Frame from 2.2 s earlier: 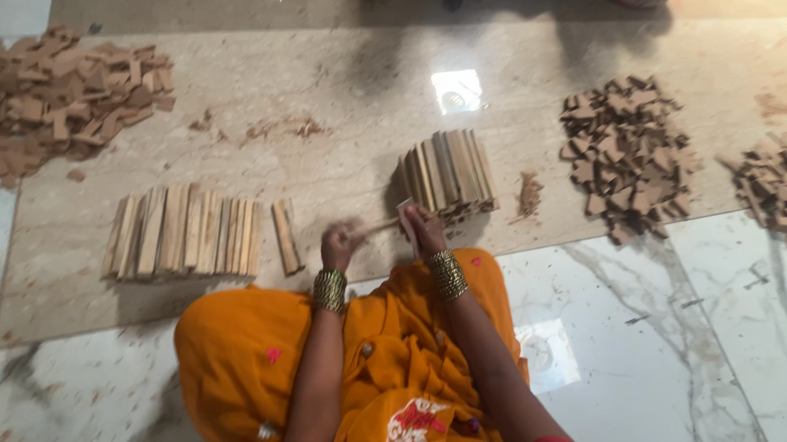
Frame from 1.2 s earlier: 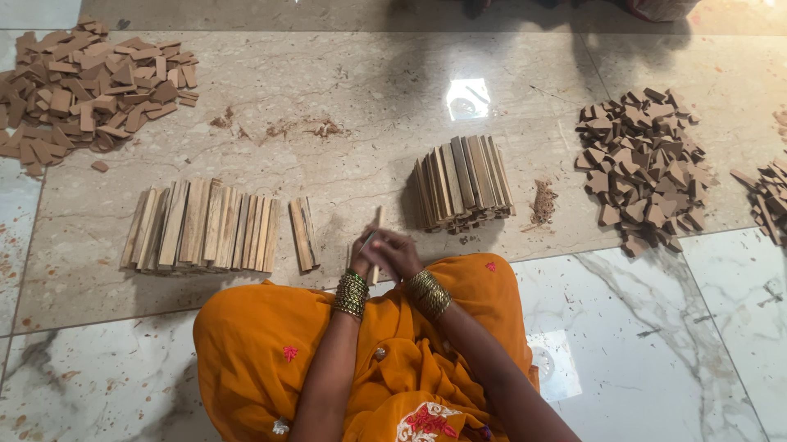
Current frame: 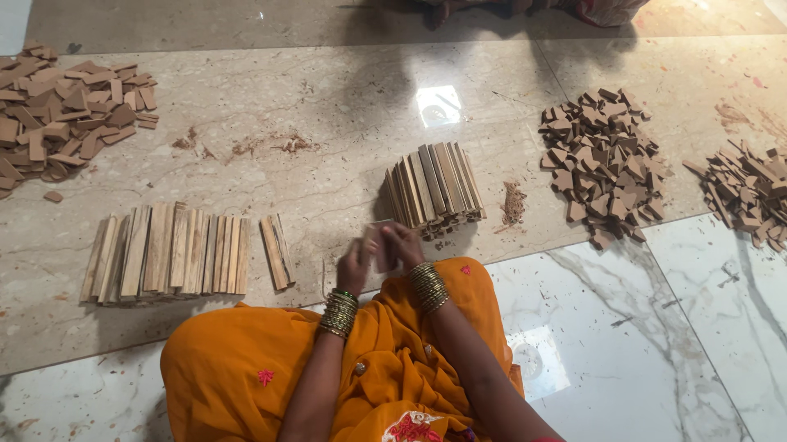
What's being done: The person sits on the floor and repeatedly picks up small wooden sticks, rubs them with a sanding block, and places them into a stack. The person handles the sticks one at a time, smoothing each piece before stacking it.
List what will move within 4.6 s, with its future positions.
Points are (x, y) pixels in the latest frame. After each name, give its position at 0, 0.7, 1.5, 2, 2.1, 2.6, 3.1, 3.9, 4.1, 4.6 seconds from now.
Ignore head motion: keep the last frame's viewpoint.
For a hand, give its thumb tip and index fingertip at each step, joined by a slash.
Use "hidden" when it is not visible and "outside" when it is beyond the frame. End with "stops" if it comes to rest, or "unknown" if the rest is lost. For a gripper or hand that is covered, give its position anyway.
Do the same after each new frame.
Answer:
brown sanding block: (384, 243) (348, 273) (471, 207) (463, 205) (462, 206) (469, 207) (471, 205) (326, 265) (342, 250) (322, 252)
wooden stick: (368, 249) (306, 263) (462, 160) (452, 172) (451, 173) (458, 172) (460, 175) hidden hidden hidden
wide pale wooden stick: (273, 253) (273, 253) (273, 253) (273, 253) (273, 253) (279, 252) (263, 241) (317, 227) (331, 227) (317, 219)
left hand: (369, 241)/(372, 240) (285, 249)/(293, 241) (291, 256)/(258, 252) (284, 269)/(262, 258) (283, 268)/(263, 258) (297, 274)/(274, 268) (279, 245)/(257, 253) (311, 231)/(315, 217) (325, 233)/(330, 216) (314, 228)/(325, 214)
right hand: (383, 224)/(379, 224) (342, 291)/(335, 270) (469, 197)/(474, 195) (466, 199)/(470, 198) (465, 200)/(470, 198) (470, 205)/(477, 200) (473, 203)/(484, 198) (350, 269)/(327, 252) (355, 246)/(337, 230) (348, 252)/(326, 240)

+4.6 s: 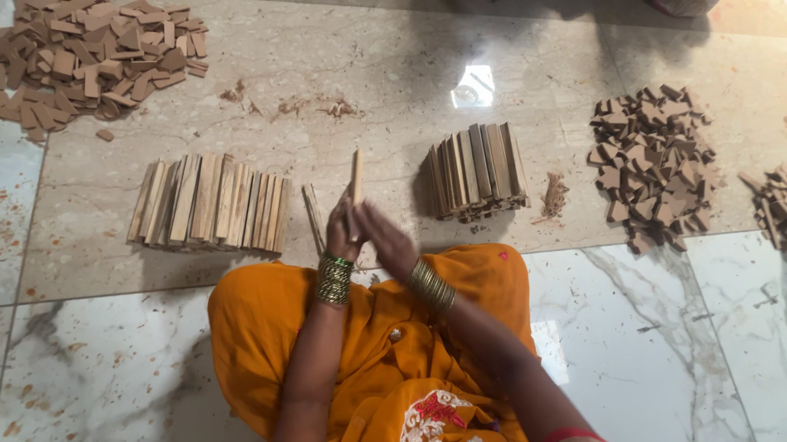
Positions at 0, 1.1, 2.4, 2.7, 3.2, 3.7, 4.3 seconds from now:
brown sanding block: (355, 221) (393, 208) (430, 187) (428, 195) (442, 172) (446, 178) (433, 206)
wide pale wooden stick: (357, 188) (387, 188) (403, 198) (399, 202) (401, 207) (404, 207) (383, 198)
left hand: (348, 197)/(359, 184) (378, 206)/(383, 194) (387, 216)/(386, 202) (388, 215)/(385, 201) (389, 222)/(386, 204) (390, 219)/(390, 205) (376, 196)/(371, 180)
right hand: (380, 224)/(361, 210) (388, 207)/(395, 205) (429, 172)/(429, 176) (429, 179)/(434, 186) (442, 158)/(442, 163) (446, 160)/(444, 162) (434, 195)/(435, 201)

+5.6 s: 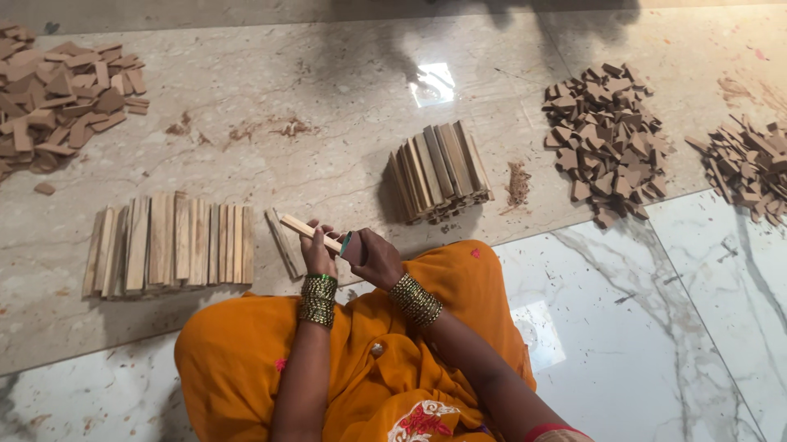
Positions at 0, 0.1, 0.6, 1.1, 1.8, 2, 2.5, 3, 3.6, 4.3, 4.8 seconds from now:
brown sanding block: (352, 247) (360, 238) (472, 178) (466, 177) (363, 219) (345, 229) (395, 208) (402, 197) (377, 222) (338, 256) (382, 221)
wide pale wooden stick: (314, 233) (323, 227) (462, 141) (456, 152) (461, 156) stops
dark-streaked wooden stick: (284, 243) (284, 243) (284, 243) (278, 234) (338, 220) (348, 211) (370, 232) (367, 229) (341, 226) (328, 247) (363, 239)
left hand: (319, 227)/(317, 219) (326, 223)/(320, 209) (298, 239)/(276, 230) (287, 259)/(270, 249) (327, 224)/(333, 214) (338, 230)/(345, 217) (352, 237)/(358, 233) (345, 237)/(353, 241) (298, 224)/(318, 215) (316, 230)/(335, 234) (363, 232)/(365, 224)
right hand: (352, 263)/(359, 236) (354, 254)/(367, 227) (461, 188)/(482, 174) (459, 186)/(479, 171) (366, 221)/(370, 197) (347, 230)/(348, 207) (396, 199)/(392, 196) (403, 210)/(393, 191) (360, 227)/(371, 214) (329, 270)/(350, 249) (374, 212)/(381, 207)

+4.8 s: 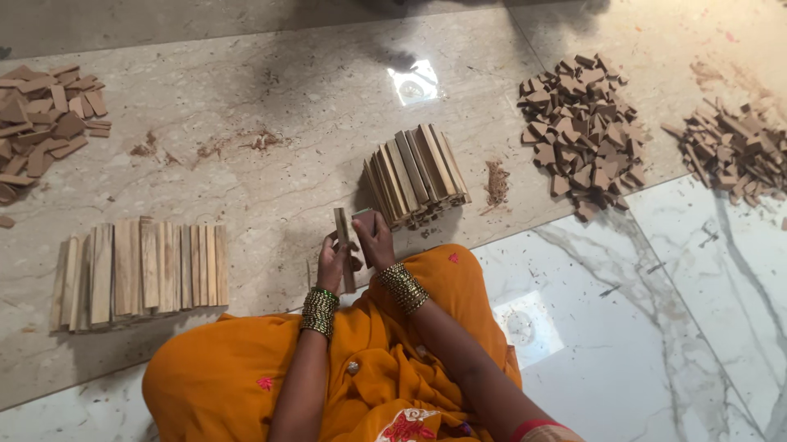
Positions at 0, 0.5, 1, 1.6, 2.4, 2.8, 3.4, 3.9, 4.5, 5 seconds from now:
brown sanding block: (364, 228) (380, 216) (353, 241) (386, 210) (435, 186) (463, 189) (441, 198) (351, 237) (333, 238) (367, 233)
dark-streaked wooden stick: (344, 249) (356, 251) (318, 257) (361, 189) (427, 161) (426, 161) hidden hidden hidden hidden
pale wooden stick: hidden hidden hidden hidden hidden (208, 266) (208, 266) (232, 255) (286, 229) (351, 255)
tan wooden stick: hidden hidden hidden hidden hidden (220, 268) (220, 268) (243, 252) (229, 266) (229, 266)
left hand: (346, 240)/(348, 232) (357, 255)/(354, 246) (328, 256)/(336, 245) (315, 248)/(284, 216) (317, 256)/(291, 224) (317, 256)/(293, 225) (237, 228)/(207, 213) (226, 247)/(213, 246) (295, 219)/(288, 212) (356, 261)/(347, 249)
right hand: (354, 221)/(362, 214) (370, 215)/(370, 213) (355, 259)/(357, 232) (390, 204)/(395, 210) (430, 192)/(450, 177) (446, 187)/(475, 179) (424, 196)/(449, 180) (351, 238)/(354, 221) (329, 240)/(335, 208) (364, 214)/(357, 234)

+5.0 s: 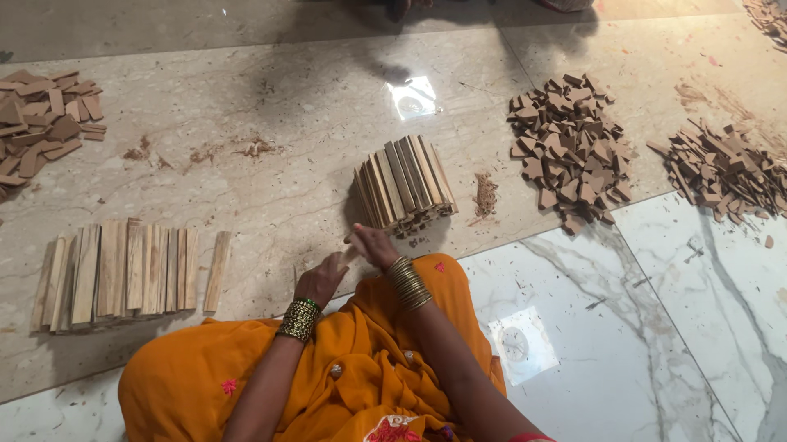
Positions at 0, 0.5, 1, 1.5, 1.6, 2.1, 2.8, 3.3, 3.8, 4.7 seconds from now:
brown sanding block: (358, 242) (346, 241) (330, 255) (369, 224) (383, 219) (346, 251) (358, 231) (337, 250) (352, 255) (360, 245)
pale wooden stick: (341, 263) (334, 262) (324, 257) (347, 271) (352, 268) (323, 259) (341, 256) (290, 242) (308, 242) (318, 267)
left hand: (346, 269)/(337, 258) (347, 260)/(340, 253) (322, 247)/(323, 238) (349, 260)/(354, 246) (353, 261)/(356, 246) (317, 249)/(326, 240) (349, 258)/(353, 248) (258, 240)/(261, 234) (322, 237)/(318, 225) (340, 262)/(333, 259)
right hand: (355, 223)/(348, 243) (351, 218)/(349, 216) (339, 232)/(344, 244) (379, 207)/(366, 226) (397, 198)/(383, 214) (348, 222)/(342, 235) (356, 232)/(353, 227) (328, 248)/(332, 249) (344, 236)/(342, 241) (355, 229)/(350, 239)

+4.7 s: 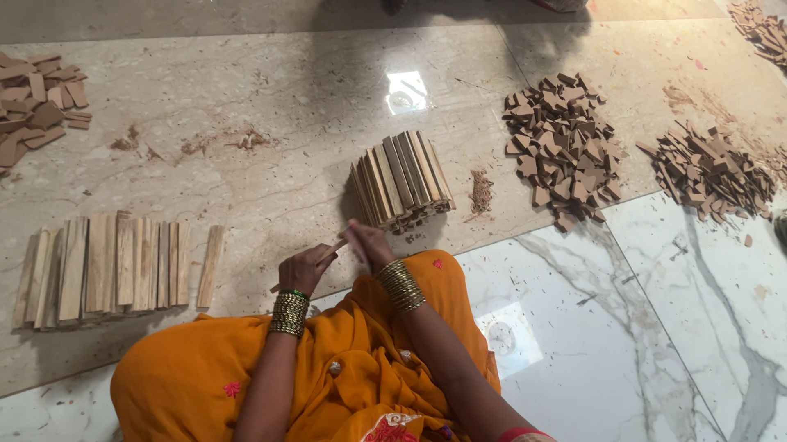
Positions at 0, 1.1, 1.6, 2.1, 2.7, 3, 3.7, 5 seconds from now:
brown sanding block: (354, 241) (373, 214) (430, 189) (435, 190) (307, 243) (290, 258) (324, 231) (309, 253)
pale wooden stick: (312, 263) (346, 183) (422, 158) (420, 161) (426, 163) stops
pale wooden stick: (183, 263) (183, 263) (183, 263) (197, 257) (288, 233) (287, 233) (318, 253) (270, 254)
left hand: (334, 257)/(327, 255) (239, 233)/(224, 200) (193, 274)/(165, 272) (190, 271)/(172, 275) (281, 234)/(289, 231) (293, 238)/(289, 223) (322, 255)/(317, 250) (253, 249)/(272, 240)
right hand: (350, 224)/(344, 234) (374, 204)/(377, 208) (427, 194)/(438, 187) (431, 193)/(444, 185) (313, 256)/(303, 233) (293, 271)/(289, 240) (322, 242)/(324, 216) (307, 254)/(300, 253)

